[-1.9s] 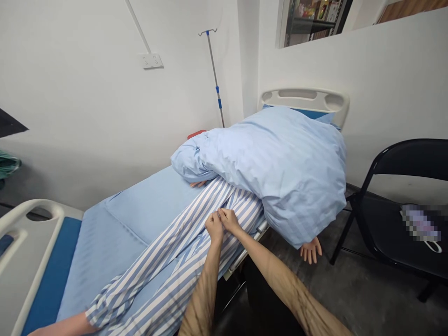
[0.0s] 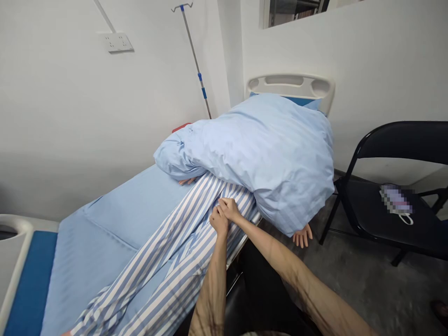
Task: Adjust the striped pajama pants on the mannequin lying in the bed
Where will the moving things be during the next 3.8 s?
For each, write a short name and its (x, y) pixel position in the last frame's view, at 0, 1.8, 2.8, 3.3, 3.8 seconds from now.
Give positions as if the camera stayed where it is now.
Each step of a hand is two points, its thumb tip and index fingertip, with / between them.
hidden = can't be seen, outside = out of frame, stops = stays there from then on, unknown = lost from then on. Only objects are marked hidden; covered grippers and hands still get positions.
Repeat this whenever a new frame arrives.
right hand: (219, 200)/(224, 208) (223, 191)/(230, 196) (231, 186)/(234, 194) (227, 191)/(231, 199) (233, 192)/(234, 199)

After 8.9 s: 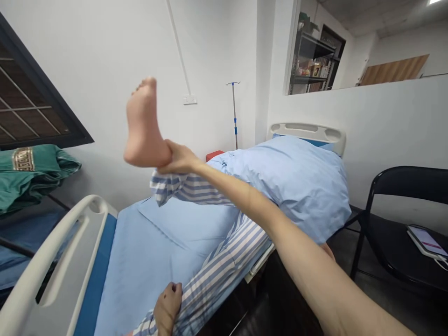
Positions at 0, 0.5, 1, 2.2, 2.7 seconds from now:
mannequin's right leg in striped pajamas: (193, 189) (182, 208) (192, 244) (191, 184) (187, 201)
right hand: (159, 173)/(159, 154) (136, 212)/(135, 197) (150, 284)/(147, 276) (158, 165)/(163, 155) (143, 199)/(144, 187)

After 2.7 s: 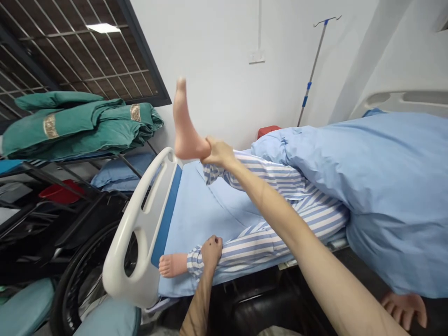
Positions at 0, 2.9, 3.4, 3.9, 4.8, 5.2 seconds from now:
mannequin's right leg in striped pajamas: (239, 172) (252, 204) stops
mannequin's left leg in striped pajamas: (245, 250) (307, 140) (265, 233) (264, 239) (315, 153) (327, 152)
left hand: (217, 238)/(218, 243) (336, 75)/(300, 72) unknown
right hand: (204, 159)/(206, 147) (315, 106)/(316, 91) (210, 250)/(204, 239) (217, 262)/(208, 252) (311, 120)/(311, 95) (330, 111)/(333, 89)

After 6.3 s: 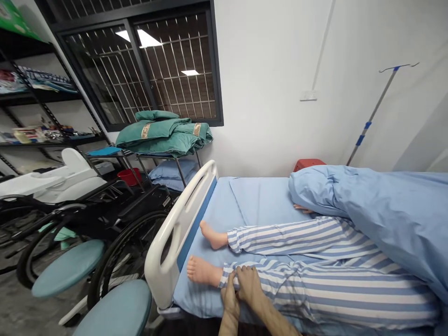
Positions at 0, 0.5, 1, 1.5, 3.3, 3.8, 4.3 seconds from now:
mannequin's left leg in striped pajamas: (308, 289) (326, 289) (417, 216) (393, 219) (299, 288) (297, 292) (297, 292)
left hand: (237, 269)/(235, 272) (243, 246)/(238, 247) outside/(392, 137) (442, 145)/(374, 139) (240, 264)/(238, 266) (244, 277)/(240, 280) (236, 291)/(225, 284)
right hand: (238, 293)/(234, 274) (244, 269)/(240, 253) (397, 174)/(398, 156) (373, 178)/(382, 158) (241, 283)/(241, 265) (244, 299)/(242, 272) (246, 311)/(244, 280)

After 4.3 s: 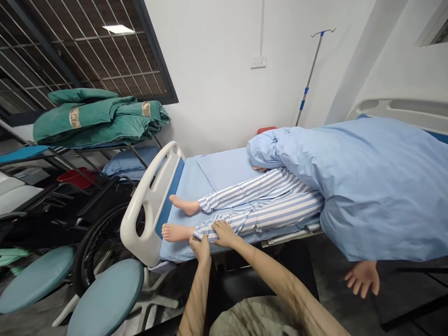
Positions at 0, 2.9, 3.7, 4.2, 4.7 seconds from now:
mannequin's right leg in striped pajamas: (236, 194) (234, 181) (263, 156) (242, 162) (230, 172)
left hand: (205, 235)/(197, 234) (199, 199)/(199, 196) (237, 189)/(230, 186) (212, 188)/(209, 183) (198, 193)/(202, 186)
right hand: (214, 243)/(211, 227) (241, 186)/(240, 188) (263, 153)/(261, 154) (254, 164)/(252, 165) (243, 177)/(242, 178)

